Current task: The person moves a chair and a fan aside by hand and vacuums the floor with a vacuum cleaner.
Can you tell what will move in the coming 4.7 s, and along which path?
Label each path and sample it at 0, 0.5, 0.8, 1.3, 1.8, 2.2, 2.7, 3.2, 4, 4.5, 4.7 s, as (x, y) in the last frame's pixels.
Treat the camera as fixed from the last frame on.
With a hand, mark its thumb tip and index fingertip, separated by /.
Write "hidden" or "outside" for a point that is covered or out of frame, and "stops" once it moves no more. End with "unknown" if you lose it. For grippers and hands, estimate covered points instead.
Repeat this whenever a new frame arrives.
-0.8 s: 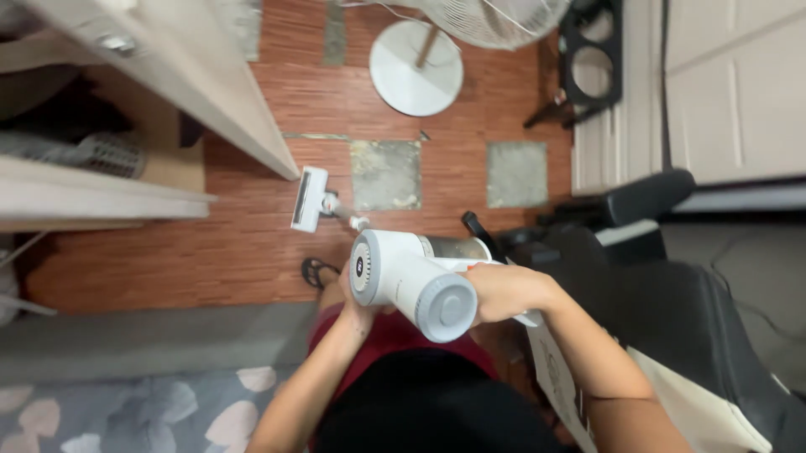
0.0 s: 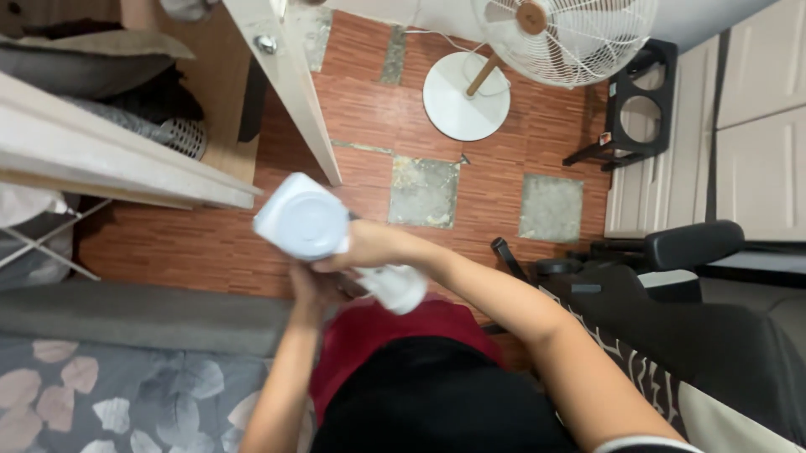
white cordless stick vacuum cleaner: (321, 233) (232, 139) (218, 138) (323, 163) (448, 236) (358, 223) (328, 223) (396, 190) (325, 66) (216, 0) outside
white door with silver knob: (287, 82) (287, 82) (320, 2) outside stops
left hand: (295, 244)/(326, 234) (267, 169)/(281, 154) (272, 147)/(280, 147) (324, 195)/(340, 190) (413, 241)/(416, 229) (341, 249)/(361, 241) (304, 245)/(327, 243) (357, 187)/(373, 188) (277, 80)/(296, 75) (190, 39)/(206, 27) (169, 31)/(190, 32)
right hand: (322, 267)/(324, 260) (256, 127)/(265, 115) (298, 64)/(304, 64) (351, 190)/(352, 163) (479, 280)/(482, 285) (392, 268)/(388, 254) (356, 276)/(349, 254) (401, 251)/(404, 236) (368, 100)/(352, 87) outside/(246, 2) outside

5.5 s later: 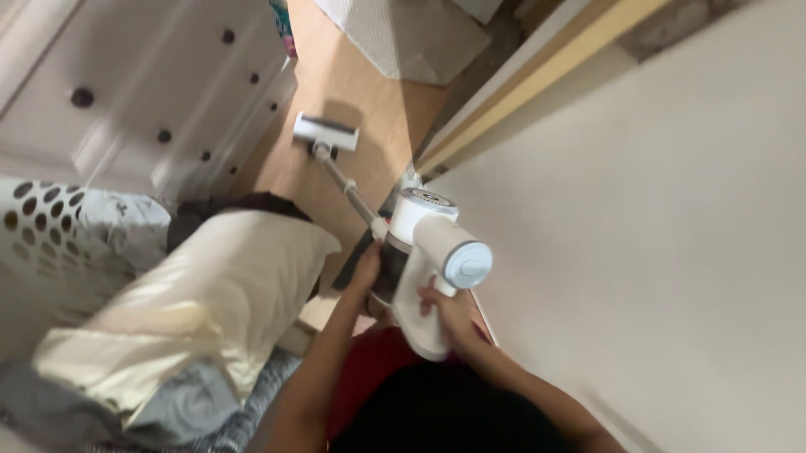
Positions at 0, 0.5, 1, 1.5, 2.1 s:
white cordless stick vacuum cleaner: (422, 239) (415, 118) (419, 117) (391, 124) (395, 133)
left hand: (376, 239)/(384, 244) (355, 184)/(360, 184) (393, 109)/(407, 132) (380, 119)/(390, 146) (387, 121)/(399, 144)
right hand: (421, 292)/(427, 285) (404, 153)/(409, 151) (412, 143)/(413, 135) (346, 113)/(355, 116) (357, 136)/(408, 151)

